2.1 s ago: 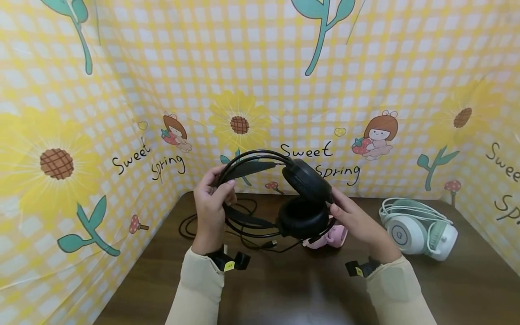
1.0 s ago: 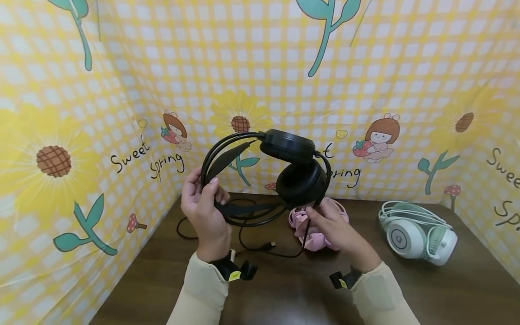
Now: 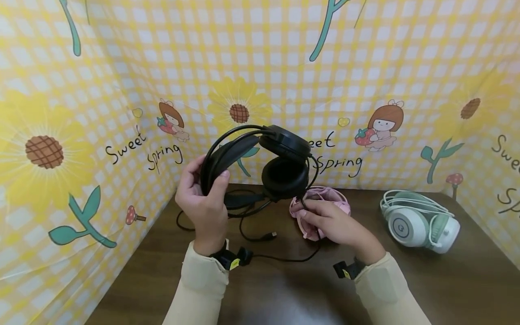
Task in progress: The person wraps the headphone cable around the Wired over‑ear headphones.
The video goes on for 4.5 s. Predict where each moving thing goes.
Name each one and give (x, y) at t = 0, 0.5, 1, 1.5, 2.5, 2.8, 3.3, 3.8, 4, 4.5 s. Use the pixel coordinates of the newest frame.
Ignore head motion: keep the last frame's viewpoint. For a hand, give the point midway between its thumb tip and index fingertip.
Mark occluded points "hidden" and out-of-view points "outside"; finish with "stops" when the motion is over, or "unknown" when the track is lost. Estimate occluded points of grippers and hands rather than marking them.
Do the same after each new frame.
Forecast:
black wired over-ear headphones: (262, 168) (263, 176) (280, 192) (285, 197) (285, 218) (290, 218) (293, 226) (297, 225) (300, 226) (305, 233)
left hand: (210, 163) (226, 162) (249, 171) (257, 173) (269, 187) (268, 186) (271, 185) (265, 183) (264, 182) (260, 183)
right hand: (291, 216) (306, 204) (308, 209) (301, 221) (307, 222) (310, 220) (312, 216) (325, 208) (330, 208) (336, 206)

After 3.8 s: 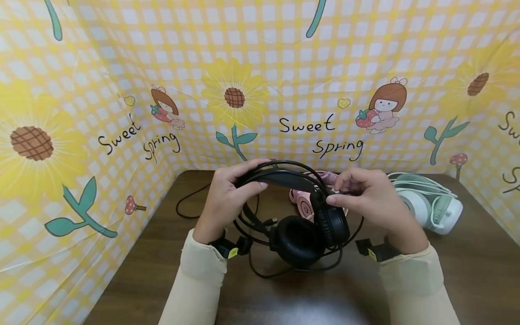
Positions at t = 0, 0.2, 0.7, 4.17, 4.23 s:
black wired over-ear headphones: (294, 213) (298, 214) (302, 221) (331, 192) (330, 191)
left hand: (260, 171) (259, 170) (255, 171) (242, 158) (240, 158)
right hand: (324, 195) (328, 195) (335, 192) (300, 183) (299, 183)

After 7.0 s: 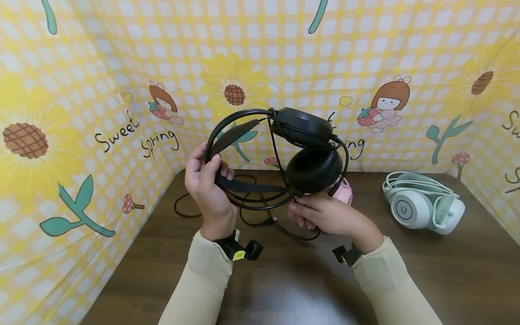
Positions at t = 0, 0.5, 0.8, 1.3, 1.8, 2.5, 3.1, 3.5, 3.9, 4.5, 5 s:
black wired over-ear headphones: (283, 155) (263, 153) (267, 158) (272, 162) (276, 172) (273, 179) (271, 180) (272, 185) (274, 192) (279, 202) (286, 209)
left hand: (207, 147) (200, 145) (212, 146) (226, 150) (236, 153) (240, 156) (237, 156) (238, 158) (241, 162) (250, 169) (254, 173)
right hand: (283, 212) (284, 219) (286, 220) (289, 222) (289, 226) (295, 222) (301, 215) (304, 215) (309, 213) (312, 209) (320, 201)

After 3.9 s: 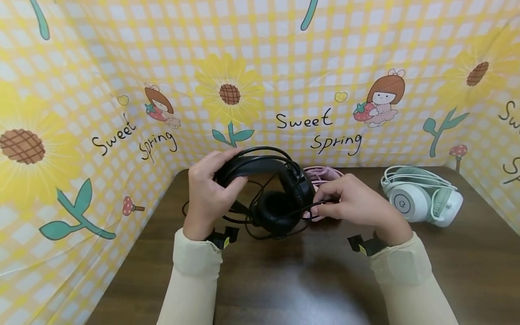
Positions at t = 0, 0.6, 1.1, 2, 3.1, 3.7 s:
black wired over-ear headphones: (270, 190) (275, 199) (282, 206) (285, 212) (307, 226) (309, 241)
left hand: (236, 161) (245, 168) (249, 172) (252, 175) (255, 175) (256, 182)
right hand: (305, 210) (308, 206) (316, 198) (318, 199) (331, 201) (330, 207)

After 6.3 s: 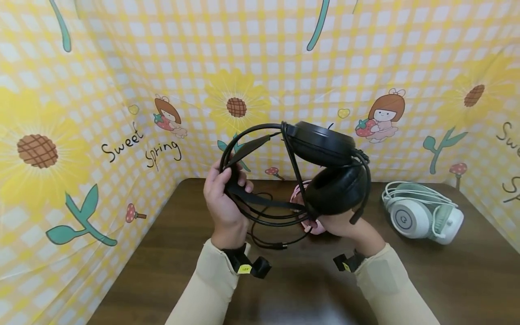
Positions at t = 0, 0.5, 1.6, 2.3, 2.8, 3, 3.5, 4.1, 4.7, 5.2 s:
black wired over-ear headphones: (302, 172) (290, 165) (262, 157) (260, 161) (251, 161) (255, 165) (265, 172) (267, 175) (273, 186) (278, 194)
left hand: (223, 162) (213, 161) (191, 157) (200, 157) (201, 158) (206, 158) (220, 161) (226, 163) (241, 170) (246, 175)

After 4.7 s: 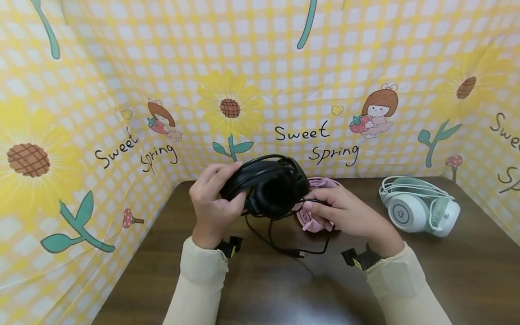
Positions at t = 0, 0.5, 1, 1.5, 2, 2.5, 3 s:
black wired over-ear headphones: (266, 186) (271, 194) (271, 199) (275, 203) (278, 210) (286, 222) (296, 232)
left hand: (234, 171) (239, 176) (241, 178) (241, 180) (244, 183) (246, 187) (254, 191)
right hand: (298, 209) (300, 207) (305, 206) (313, 201) (319, 201) (318, 204) (321, 208)

